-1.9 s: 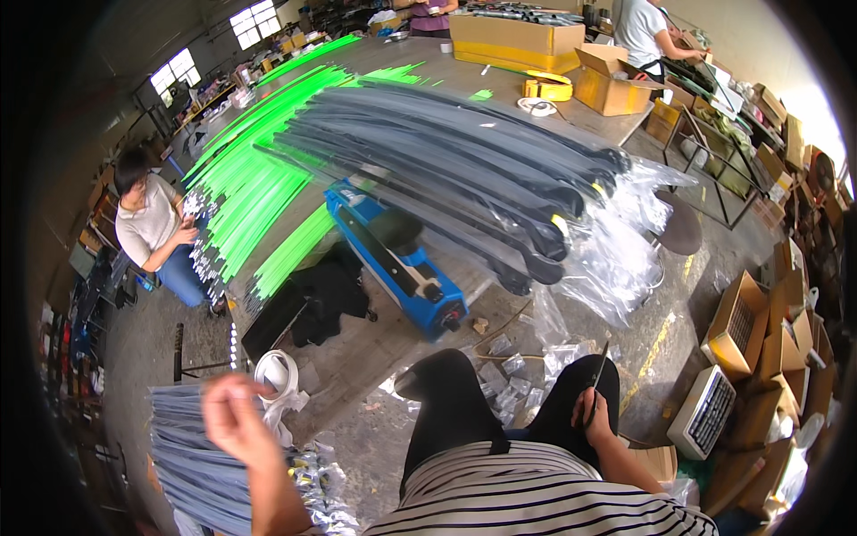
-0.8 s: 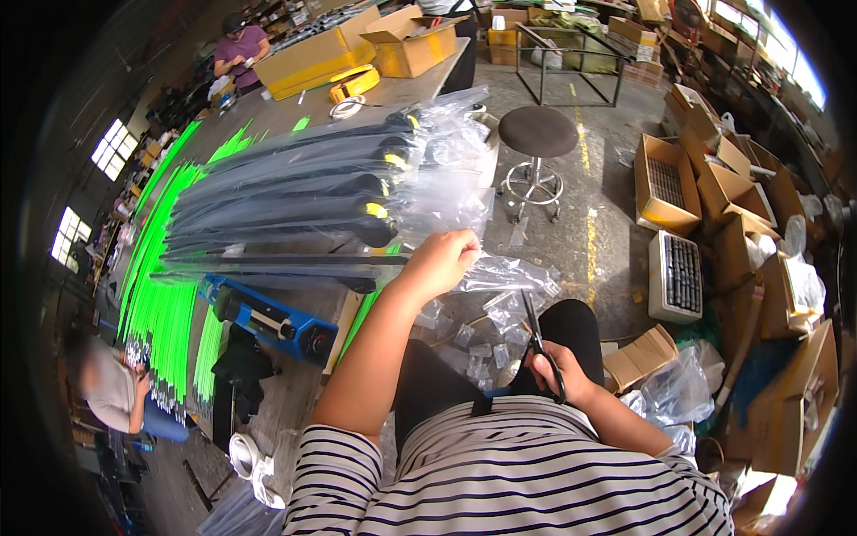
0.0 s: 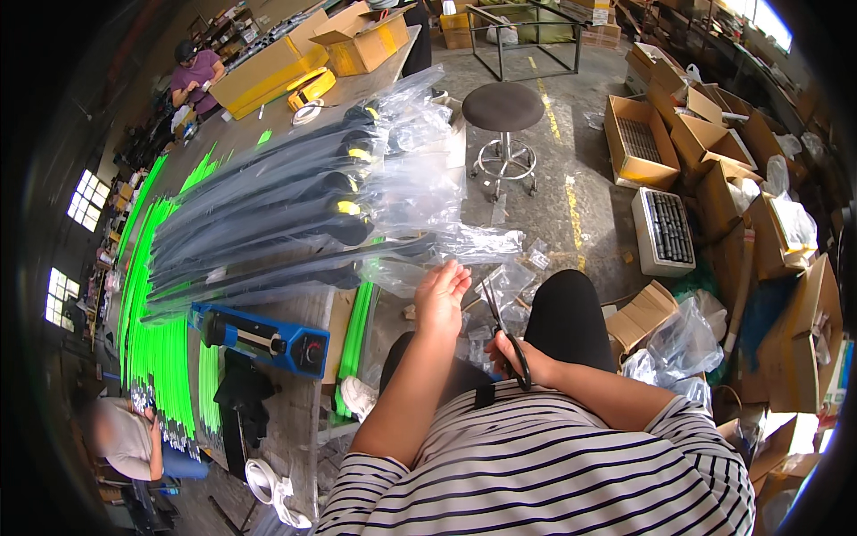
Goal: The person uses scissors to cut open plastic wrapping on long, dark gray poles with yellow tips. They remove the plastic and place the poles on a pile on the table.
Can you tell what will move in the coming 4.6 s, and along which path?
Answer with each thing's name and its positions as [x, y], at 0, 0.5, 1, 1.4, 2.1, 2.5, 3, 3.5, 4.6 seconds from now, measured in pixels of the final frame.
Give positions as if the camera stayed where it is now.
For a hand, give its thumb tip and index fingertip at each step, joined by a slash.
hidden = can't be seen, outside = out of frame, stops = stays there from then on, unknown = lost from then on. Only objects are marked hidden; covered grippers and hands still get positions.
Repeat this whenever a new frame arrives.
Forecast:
black scissors: [505, 338] [488, 313] [490, 312] [489, 311] [491, 301] [491, 295] [511, 295] [508, 289] [619, 243]
dark gray pole in plastic sleeve: [257, 295] [257, 295] [257, 295] [257, 295] [257, 295] [257, 295] [257, 295] [283, 299] [307, 284]
left hand: [453, 264]/[451, 266] [466, 274]/[465, 279] [470, 276]/[473, 279] [471, 276]/[473, 277] [472, 280]/[475, 282] [471, 281]/[474, 281] [415, 322]/[421, 314] [436, 303]/[441, 298] [435, 264]/[433, 240]
right hand: [500, 335]/[490, 354] [482, 305]/[474, 336] [482, 307]/[481, 330] [482, 309]/[483, 337] [483, 297]/[484, 327] [481, 293]/[483, 323] [506, 293]/[505, 321] [492, 288]/[481, 311] [577, 245]/[596, 255]

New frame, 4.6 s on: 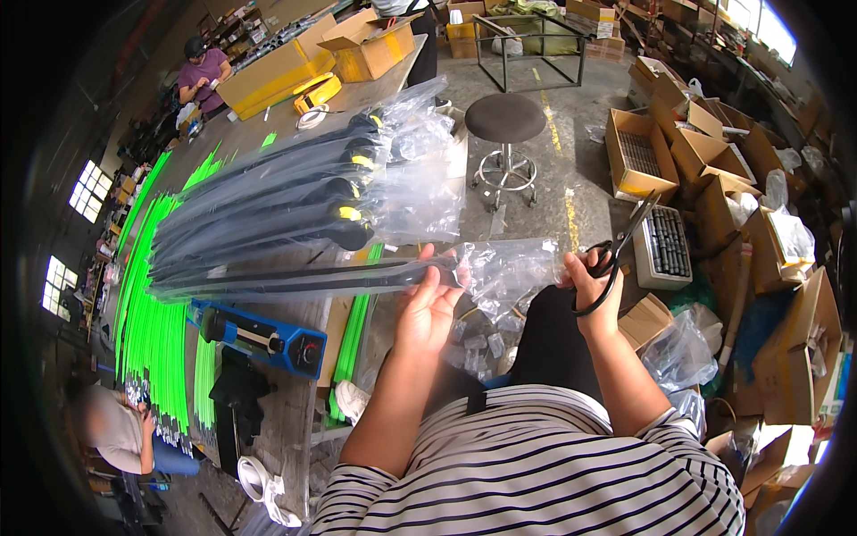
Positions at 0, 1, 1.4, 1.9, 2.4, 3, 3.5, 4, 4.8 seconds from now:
black scissors: [612, 255] [589, 236] [593, 279] [511, 317] [510, 307] [510, 307] [511, 295] [512, 283] [537, 275]
left hand: [432, 271]/[431, 248] [440, 251]/[442, 232] [445, 243]/[446, 225] [445, 243]/[446, 223] [448, 247]/[447, 226] [450, 246]/[449, 226] [454, 250]/[453, 231] [454, 256]/[456, 237] [390, 244]/[383, 247]
right hand: [571, 255]/[589, 266] [537, 249]/[562, 242] [585, 282]/[573, 288] [498, 324]/[501, 331] [498, 314]/[505, 328] [499, 316]/[510, 336] [501, 305]/[511, 323] [501, 290]/[514, 315] [526, 274]/[535, 297]

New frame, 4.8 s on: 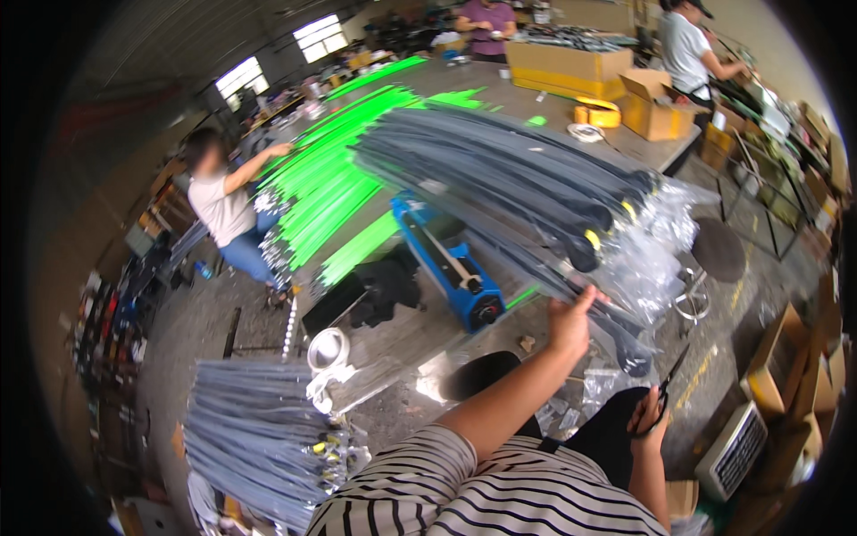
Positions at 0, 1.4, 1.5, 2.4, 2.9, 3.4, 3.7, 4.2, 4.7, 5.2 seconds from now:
black scissors: [662, 393] [603, 415] [599, 417] [631, 432] [609, 426] [626, 391] [625, 388] [629, 391] [630, 391] [638, 388]
dark gray pole in plastic sleeve: [506, 247] [261, 421] hidden hidden hidden hidden hidden hidden hidden hidden
dark gray pole in plastic sleeve: [501, 256] [260, 430] hidden hidden hidden hidden hidden hidden hidden hidden
yellow-tipped gray pole in plastic sleeve: hidden hidden [479, 193] [465, 201] [513, 228] [530, 235] stops
left hand: [594, 287]/[587, 285] [285, 407]/[279, 420] [247, 404]/[239, 408] [562, 254]/[563, 266] [630, 282]/[638, 304] [649, 303]/[656, 312] [646, 303]/[657, 314] [644, 303]/[657, 313] [644, 305]/[657, 315] [642, 308]/[656, 320]
right hand: [656, 386]/[647, 408] [593, 403]/[596, 422] [588, 406]/[590, 426] [622, 427]/[613, 447] [601, 430]/[595, 433] [623, 392]/[602, 397] [618, 385]/[607, 390] [624, 387]/[608, 400] [621, 389]/[607, 409] [629, 385]/[616, 406]

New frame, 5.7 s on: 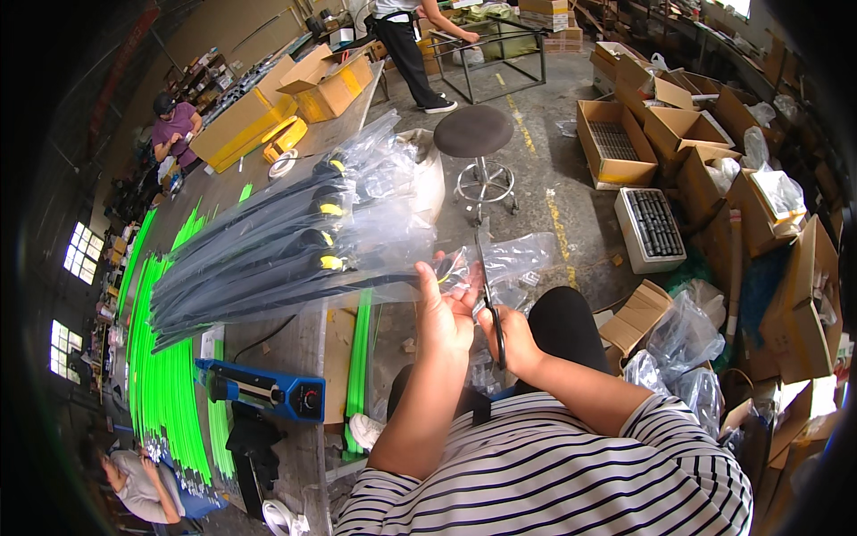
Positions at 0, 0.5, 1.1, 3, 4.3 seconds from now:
black scissors: [489, 304] [510, 309] [531, 333] [508, 330] [488, 337]
yellow-tipped gray pole in plastic sleeve: [301, 295] [293, 306] [214, 276] hidden hidden
yellow-tipped gray pole in plastic sleeve: hidden hidden hidden [237, 263] [234, 246]
left hand: [418, 267]/[443, 257] [427, 272]/[447, 268] [437, 318]/[425, 313] [399, 529]/[407, 532] [336, 224]/[339, 196]
right hand: [479, 313]/[487, 327] [499, 319]/[504, 329] [510, 301]/[492, 307] [503, 313]/[504, 340] [485, 321]/[485, 353]

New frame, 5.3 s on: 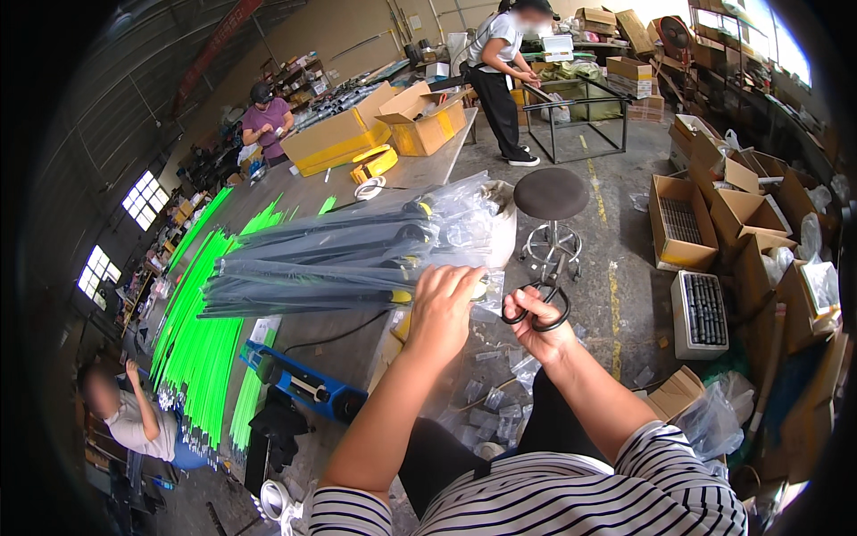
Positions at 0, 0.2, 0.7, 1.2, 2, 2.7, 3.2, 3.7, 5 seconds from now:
black scissors: [540, 292] [544, 282] [539, 277] [560, 265] [612, 287] [587, 363] [513, 371] [514, 364] [516, 361]
yellow-tipped gray pole in plastic sleeve: [345, 272] [353, 275] [352, 285] [349, 277] [356, 289] [289, 300] [293, 328] [301, 332] [309, 338]
left hand: [470, 302]/[482, 270] [478, 312]/[491, 278] [469, 314]/[488, 274] [439, 297]/[444, 283] [491, 302]/[491, 289] [452, 281]/[437, 270] [417, 304]/[409, 291] [424, 316]/[412, 300] [432, 325]/[418, 309]
right hand: [523, 294]/[532, 296] [516, 300]/[527, 299] [507, 310]/[524, 296] [524, 306]/[549, 291] [581, 288]/[607, 281] [564, 365]/[585, 364] [504, 396]/[497, 380] stops

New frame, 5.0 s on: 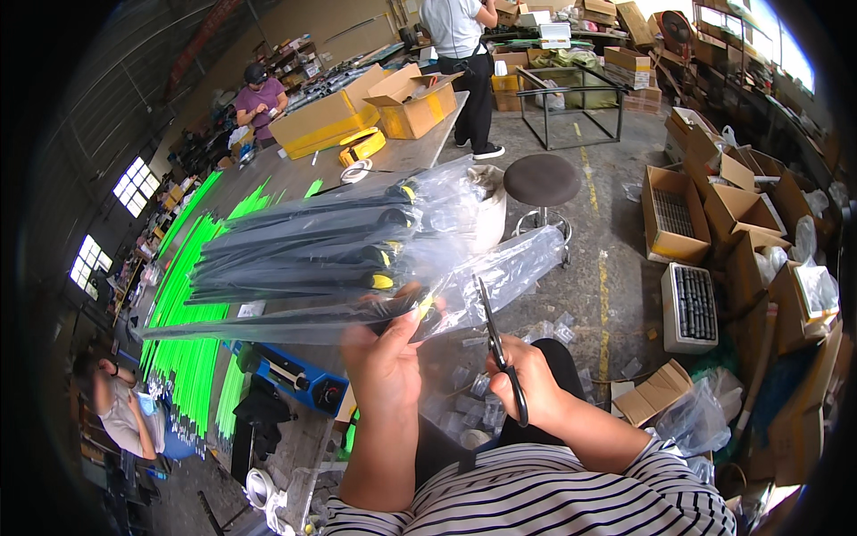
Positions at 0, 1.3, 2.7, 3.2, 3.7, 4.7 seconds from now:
black scissors: [499, 352] [514, 342] [526, 371] [504, 373] [533, 370] [520, 373]
yellow-tipped gray pole in plastic sleeve: [292, 323] [298, 328] outside hidden hidden hidden
yellow-tipped gray pole in plastic sleeve: [292, 288] [292, 288] [292, 288] [292, 288] [292, 288] [349, 288]
left hand: [411, 314]/[398, 296] [430, 328]/[405, 304] outside [382, 453]/[382, 439] [415, 284]/[418, 287] [498, 300]/[497, 304]
right hand: [484, 383]/[485, 371] [492, 374]/[506, 366] [492, 351]/[498, 379] [507, 363]/[509, 392] [536, 360]/[533, 389] [512, 378]/[505, 384]

